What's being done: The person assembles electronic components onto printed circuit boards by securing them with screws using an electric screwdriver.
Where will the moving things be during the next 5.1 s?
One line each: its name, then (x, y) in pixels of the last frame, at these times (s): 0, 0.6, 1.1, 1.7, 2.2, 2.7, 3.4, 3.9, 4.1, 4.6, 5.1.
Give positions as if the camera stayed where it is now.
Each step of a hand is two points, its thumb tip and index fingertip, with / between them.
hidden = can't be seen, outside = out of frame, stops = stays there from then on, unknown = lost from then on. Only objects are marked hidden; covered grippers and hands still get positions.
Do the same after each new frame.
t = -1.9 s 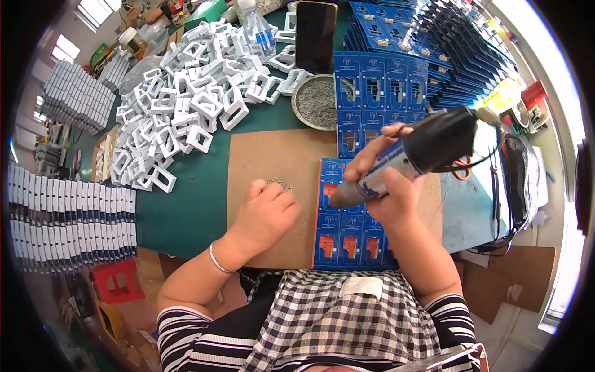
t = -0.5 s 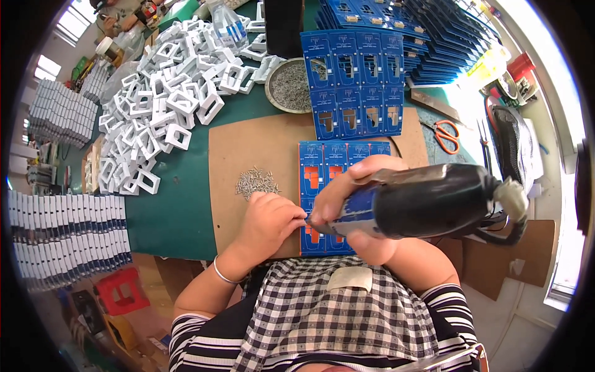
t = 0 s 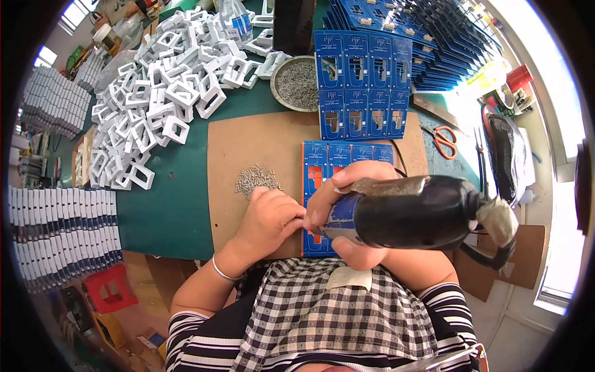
black, blue and grey electric screwdriver: (386, 214) (371, 196) (420, 210) (456, 203) (450, 204) (431, 216) (384, 231) (453, 197) (463, 199) (457, 217) (444, 219)
left hand: (303, 222)/(302, 215) (228, 193)/(225, 186) (246, 186)/(241, 183) (305, 221)/(306, 216) (313, 223)/(313, 217) (314, 223)/(316, 216) (311, 215)/(314, 208) (312, 214)/(317, 209) (313, 221)/(320, 217) (317, 219)/(320, 217) (319, 222)/(325, 215)
right hand: (325, 244)/(333, 174) (311, 238)/(314, 187) (396, 247)/(404, 157) (436, 228)/(435, 162) (427, 232)/(429, 163) (380, 245)/(403, 178) (326, 250)/(328, 196) (446, 218)/(443, 154) (454, 219)/(453, 157) (427, 241)/(438, 176) (403, 248)/(420, 184)

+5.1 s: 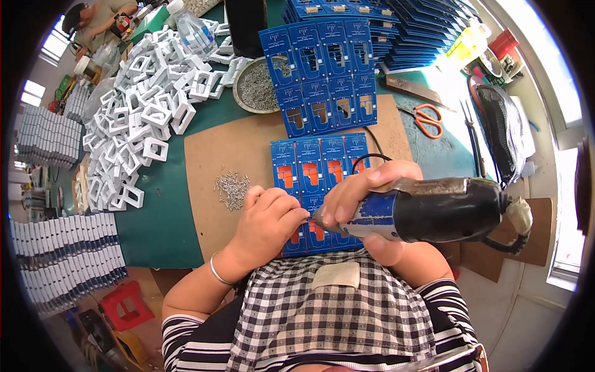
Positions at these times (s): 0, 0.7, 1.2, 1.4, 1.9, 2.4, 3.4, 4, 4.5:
black, blue and grey electric screwdriver: (409, 212) (355, 236) (388, 152) (433, 178) (448, 197) (434, 207) (395, 175) (478, 204) (470, 204)
left hand: (297, 221)/(302, 214) (222, 172)/(222, 166) (225, 168)/(223, 167) (241, 178)/(236, 178) (315, 223)/(315, 217) (317, 219)/(317, 213) (235, 171)/(233, 172) (274, 193)/(273, 193) (314, 218)/(320, 214)
right hand: (362, 248)/(377, 175) (291, 243)/(289, 219) (380, 171)/(368, 122) (432, 197)/(422, 135) (436, 221)/(438, 149) (392, 236)/(408, 169) (369, 214)/(372, 141) (474, 232)/(473, 160) (458, 226)/(456, 159)

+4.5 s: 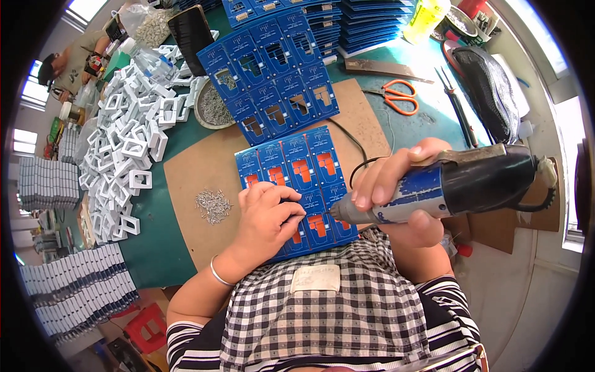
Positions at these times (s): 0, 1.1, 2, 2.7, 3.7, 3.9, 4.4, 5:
black, blue and grey electric screwdriver: (437, 189) (359, 237) (420, 197) (463, 206) (425, 204) (420, 210) (403, 225) (397, 150)
left hand: (293, 220)/(297, 215) (248, 195)/(249, 188) (200, 186)/(201, 185) (311, 214)/(318, 209) (316, 217)/(317, 209) (318, 216)/(320, 209) (325, 216)/(326, 210) (201, 191)/(202, 186)
right hand: (423, 219)/(413, 136) (301, 284)/(308, 202) (392, 238)/(400, 147) (443, 232)/(454, 157) (368, 242)/(387, 167) (360, 242)/(381, 170) (341, 253)/(361, 179) (394, 169)/(375, 112)

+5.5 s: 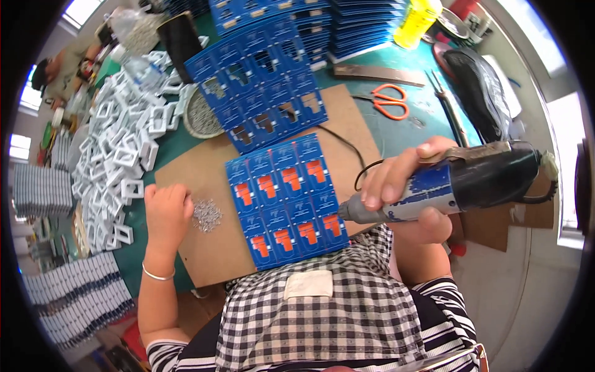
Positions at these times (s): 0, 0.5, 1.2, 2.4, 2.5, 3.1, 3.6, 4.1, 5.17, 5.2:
black, blue and grey electric screwdriver: (442, 188) (467, 197) (460, 205) (426, 173) (433, 176) (380, 259) (324, 293) (292, 302) (266, 236) (271, 235)
left hand: (189, 197)/(189, 197) (317, 217)/(326, 212) (329, 216)/(335, 208) (211, 200)/(211, 197) (215, 199)/(215, 195) (247, 253)/(246, 252) (256, 259)/(257, 260) (259, 263)/(260, 259) (227, 210)/(227, 209) (231, 209)/(230, 209)
right hand: (432, 219)/(427, 131) (449, 220)/(455, 148) (407, 226)/(438, 166) (413, 197)/(408, 131) (426, 190)/(411, 127) (376, 300)/(376, 198) (303, 321)/(300, 239) (269, 318)/(247, 264) (256, 271)/(253, 197) (260, 263)/(259, 188)

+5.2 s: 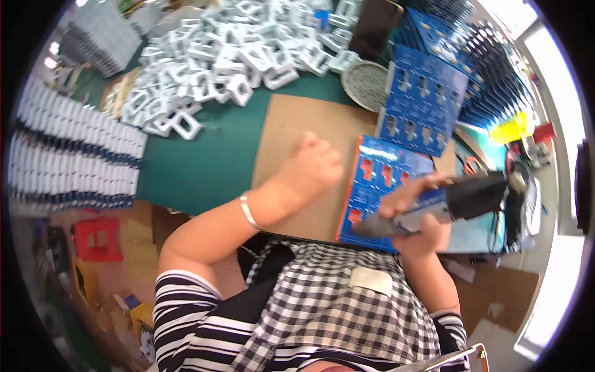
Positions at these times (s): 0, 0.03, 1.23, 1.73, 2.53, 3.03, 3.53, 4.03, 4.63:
black, blue and grey electric screwdriver: (437, 206) (438, 207) (482, 248) (467, 257) (436, 256) (484, 250) (482, 265) (462, 266) (450, 280)
left hand: (326, 174)/(326, 173) (328, 175)/(327, 174) (345, 244)/(349, 238) (349, 240)/(353, 235) (290, 166)/(292, 158) (315, 187)/(318, 183) (345, 237)/(354, 235) (352, 240)/(357, 235) (356, 242)/(359, 235)
right hand: (419, 229)/(427, 176) (431, 223)/(431, 173) (449, 261)/(479, 213) (423, 276)/(450, 224) (384, 277)/(413, 231) (465, 264)/(486, 211) (444, 274)/(480, 227) (410, 278)/(452, 230) (396, 292)/(435, 249)

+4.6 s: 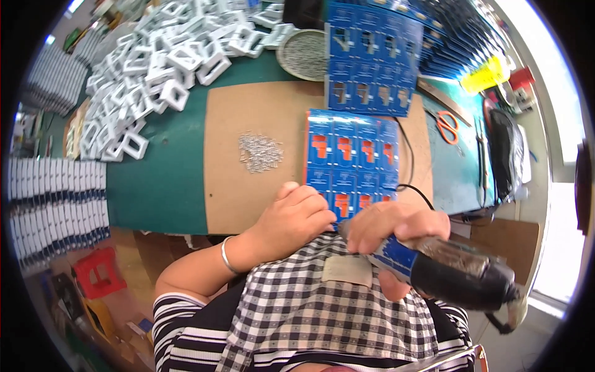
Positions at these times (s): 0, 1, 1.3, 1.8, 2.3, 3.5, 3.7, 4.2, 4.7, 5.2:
black, blue and grey electric screwdriver: (428, 268) (474, 231) (478, 238) (480, 255) (465, 249) (463, 220) (487, 232) (491, 237) (483, 241) (476, 245)
left hand: (325, 225)/(327, 218) (232, 161)/(238, 153) (320, 222)/(330, 221) (344, 225)/(339, 227) (337, 223)/(344, 220) (258, 170)/(262, 166) (251, 166)/(254, 166) (335, 224)/(345, 223) (342, 228)/(345, 223) (336, 227)/(342, 222)
right hand: (366, 285)/(401, 235) (447, 256)/(469, 192) (434, 258)/(472, 206) (436, 275)/(472, 221) (435, 279)/(451, 214) (436, 243)/(451, 180) (457, 266)/(482, 204) (478, 262)/(493, 203) (446, 265)/(477, 210) (431, 268)/(468, 214)

